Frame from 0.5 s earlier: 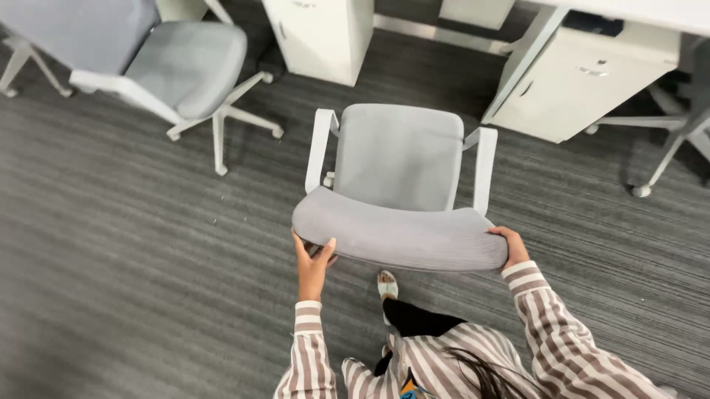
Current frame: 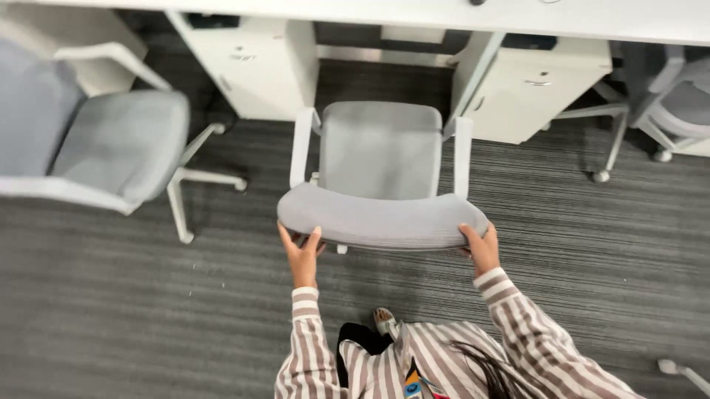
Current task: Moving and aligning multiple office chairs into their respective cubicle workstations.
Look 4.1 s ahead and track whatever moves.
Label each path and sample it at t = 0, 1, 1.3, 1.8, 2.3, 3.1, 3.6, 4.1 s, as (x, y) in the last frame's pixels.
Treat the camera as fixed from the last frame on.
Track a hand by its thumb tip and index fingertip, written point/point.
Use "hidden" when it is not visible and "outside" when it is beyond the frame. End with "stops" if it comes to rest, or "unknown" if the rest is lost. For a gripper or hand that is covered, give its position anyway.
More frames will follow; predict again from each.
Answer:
grey office chair with white armrests: (380, 183) (394, 77) (396, 69) (395, 72) (395, 76) (416, 86) stops
left hand: (319, 229)/(281, 219) (344, 75)/(305, 65) (347, 57)/(309, 51) (350, 52)/(311, 46) (347, 50)/(309, 42) (303, 130)/(301, 128) (319, 276)/(316, 275) (376, 368)/(371, 371)
right hand: (464, 225)/(475, 218) (474, 89)/(486, 88) (477, 75)/(489, 79) (482, 64)/(493, 69) (483, 56)/(492, 61) (485, 121)/(471, 126) (432, 166)/(428, 172) (417, 207)/(419, 215)

